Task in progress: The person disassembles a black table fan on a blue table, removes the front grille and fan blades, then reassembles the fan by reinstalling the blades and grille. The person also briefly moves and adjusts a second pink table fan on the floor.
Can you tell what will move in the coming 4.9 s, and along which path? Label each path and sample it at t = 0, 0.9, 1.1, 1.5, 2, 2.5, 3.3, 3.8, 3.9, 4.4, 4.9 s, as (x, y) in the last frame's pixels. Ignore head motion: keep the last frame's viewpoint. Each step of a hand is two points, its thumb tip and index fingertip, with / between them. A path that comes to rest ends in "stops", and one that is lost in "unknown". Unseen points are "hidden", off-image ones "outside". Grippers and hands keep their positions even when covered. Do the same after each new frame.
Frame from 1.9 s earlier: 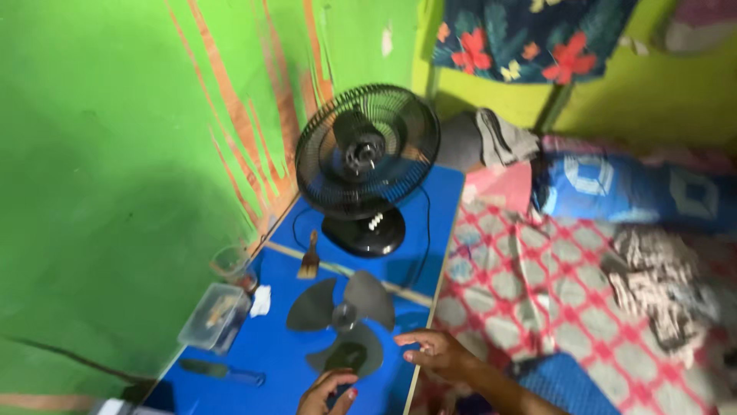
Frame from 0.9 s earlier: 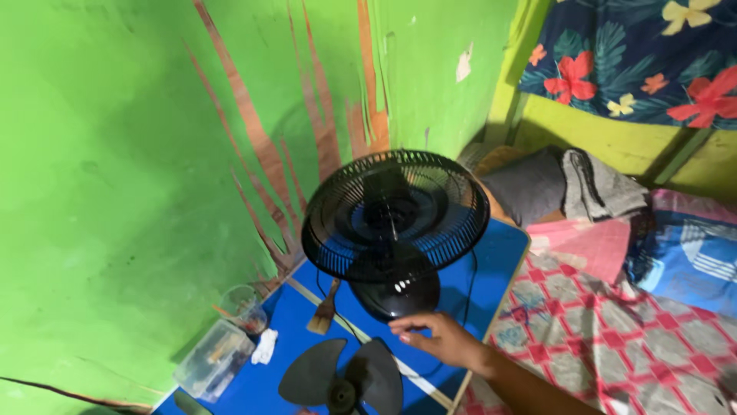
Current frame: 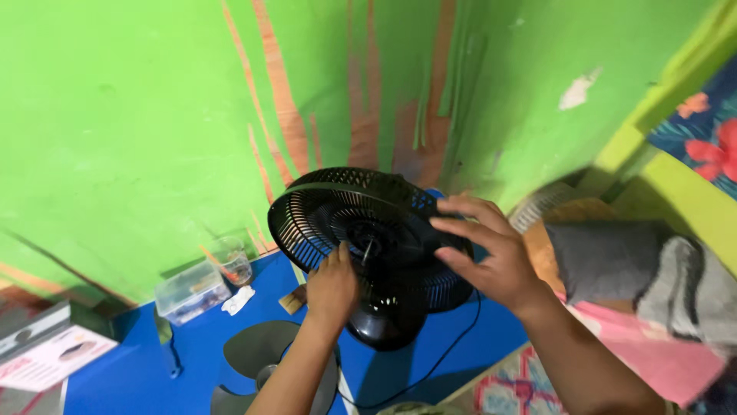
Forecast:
black table fan with rear grille: (378, 250) (374, 242) (370, 240) (373, 239) (380, 236) (411, 235) (373, 260) (361, 262) (367, 262) (368, 267) (370, 269)
gray three-blade fan propeller: (269, 376) (269, 376) (269, 376) (269, 376) (269, 376) (269, 376) (269, 376) (283, 376) (281, 377) (227, 375) (227, 368)
black grille lock nut: (275, 378) (275, 378) (275, 378) (275, 378) (275, 378) (275, 378) (275, 378) (285, 371) (283, 373) (230, 367) (341, 281)
left hand: (350, 268)/(342, 243) (354, 227)/(348, 232) (353, 221)/(347, 226) (358, 230)/(350, 227) (367, 256)/(351, 256) (344, 233)/(331, 200) (253, 362)/(228, 356) (292, 382)/(287, 346) (285, 384)/(284, 349) (241, 385)/(234, 349) (354, 290)/(339, 260)
right hand: (440, 253)/(437, 221) (395, 255)/(386, 195) (386, 259)/(376, 200) (395, 263)/(384, 208) (455, 225)/(426, 185) (487, 202)/(466, 167) (415, 306)/(418, 224) (397, 303)/(407, 226) (399, 304)/(417, 229) (403, 319)/(422, 246) (392, 326)/(413, 245)

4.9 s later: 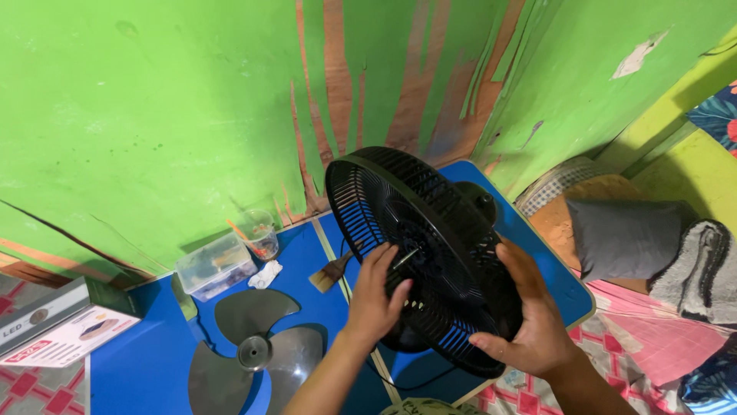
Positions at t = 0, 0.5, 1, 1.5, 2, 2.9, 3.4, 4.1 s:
black table fan with rear grille: (424, 259) (429, 263) (439, 257) (438, 239) (450, 235) (453, 227) (450, 231) (440, 236)
black grille lock nut: (395, 272) (407, 259) (409, 254) (422, 243) (434, 238) (438, 226) hidden hidden
left hand: (406, 282)/(391, 248) (421, 269)/(403, 236) (416, 259)/(385, 231) (429, 252)/(397, 233) (427, 255)/(397, 235) (441, 234)/(416, 215) (433, 236)/(411, 214) (408, 244)/(414, 245)
right hand: (472, 336)/(501, 247) (543, 298)/(496, 233) (458, 185)/(450, 172) (451, 198)/(452, 196) (495, 143)/(464, 115) (487, 150)/(421, 127) (492, 159)/(425, 125) (499, 178)/(425, 133)

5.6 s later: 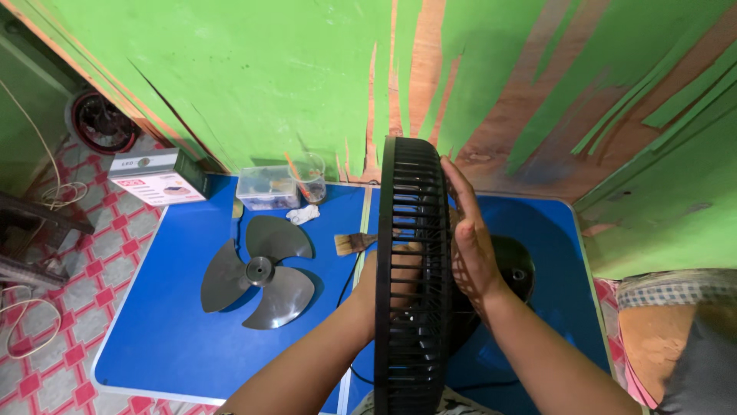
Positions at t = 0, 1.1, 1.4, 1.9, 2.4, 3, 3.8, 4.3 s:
black table fan with rear grille: (419, 279) (415, 273) (430, 274) (440, 272) (438, 272) (440, 272) (437, 274) (438, 290)
left hand: (406, 245)/(402, 252) (426, 253)/(432, 263) (445, 271)/(448, 267) (431, 267)/(425, 256) (436, 269)/(430, 266) (435, 270)/(431, 256) (429, 289)/(429, 277) (416, 297)/(410, 249)
right hand: (470, 228)/(444, 162) (449, 239)/(440, 161) (465, 231)/(440, 158) (471, 219)/(456, 147) (465, 231)/(455, 154) (466, 239)/(452, 156) (466, 239)/(440, 156) (485, 224)/(475, 166)

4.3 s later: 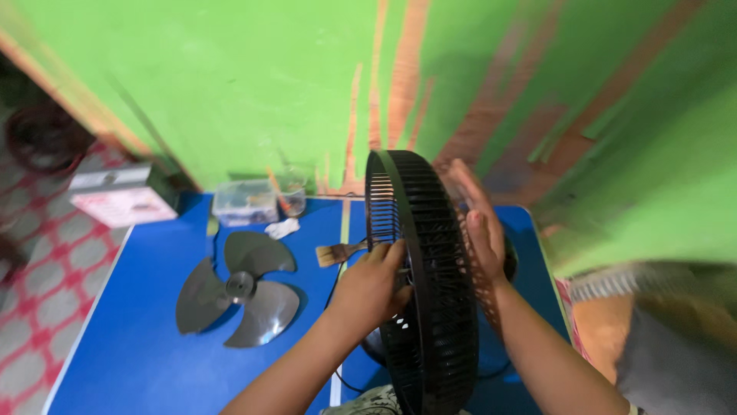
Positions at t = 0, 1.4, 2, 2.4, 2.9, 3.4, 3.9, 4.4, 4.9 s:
black table fan with rear grille: (431, 282) (395, 304) (394, 307) stops
left hand: (408, 294)/(399, 249) (408, 296)/(409, 266) (410, 296)/(412, 258) (411, 296)/(411, 259) (414, 295)/(413, 256) (412, 299)/(415, 268) stops
right hand: (476, 216)/(459, 168) (390, 241)/(376, 188) (391, 241)/(380, 186) (391, 237)/(382, 183) (396, 243)/(383, 188) (395, 252)/(384, 197) (391, 262)/(378, 203) stops

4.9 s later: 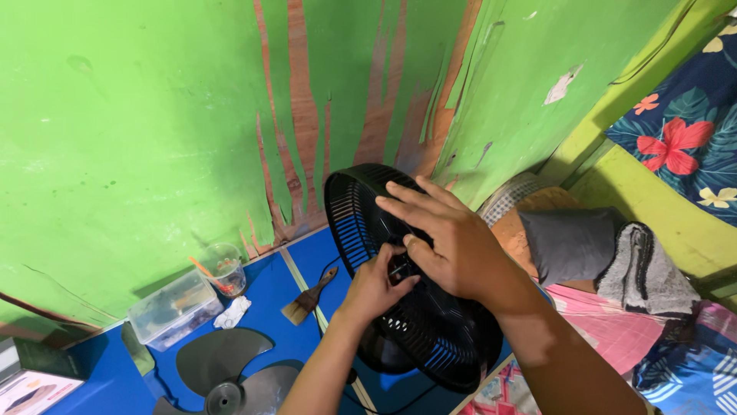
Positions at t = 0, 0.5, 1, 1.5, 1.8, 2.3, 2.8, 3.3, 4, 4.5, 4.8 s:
black table fan with rear grille: (421, 290) (419, 294) (418, 291) (417, 296) (416, 300) (416, 295) (417, 294) (411, 288) (420, 286) (437, 286) (443, 283)
left hand: (417, 282)/(401, 251) (416, 276)/(394, 251) (415, 273)/(393, 255) (413, 280)/(392, 253) (413, 281)/(397, 264) (412, 273)/(396, 256) (408, 282)/(386, 260) (392, 267)/(383, 253) (380, 228)/(373, 202) (364, 232)/(347, 192) (391, 252)/(362, 205)
right hand: (414, 243)/(382, 200) (408, 247)/(379, 203) (407, 246)/(377, 204) (405, 245)/(377, 204) (402, 252)/(374, 209) (403, 248)/(372, 206) (402, 243)/(371, 203) (370, 231)/(352, 184) (365, 253)/(342, 196) (391, 269)/(366, 218) (404, 265)/(374, 217)

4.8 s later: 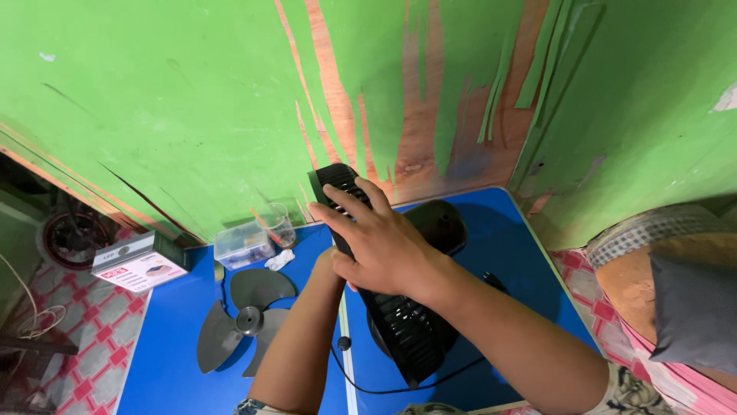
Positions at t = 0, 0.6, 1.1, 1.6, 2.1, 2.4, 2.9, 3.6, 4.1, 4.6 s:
left hand: (373, 246)/(359, 196) (389, 281)/(383, 249) (399, 275)/(394, 241) (397, 271)/(384, 251) (392, 276)/(384, 248) (395, 270)/(387, 244) (399, 266)/(384, 249) (394, 263)/(383, 251) (399, 278)/(381, 244) (406, 271)/(387, 249)
right hand: (341, 257)/(316, 205) (353, 249)/(324, 199) (355, 250)/(329, 201) (345, 251)/(322, 202) (346, 252)/(322, 200) (350, 238)/(329, 192) (341, 246)/(319, 199) (339, 247)/(316, 199) (353, 250)/(326, 201) (361, 260)/(327, 206)

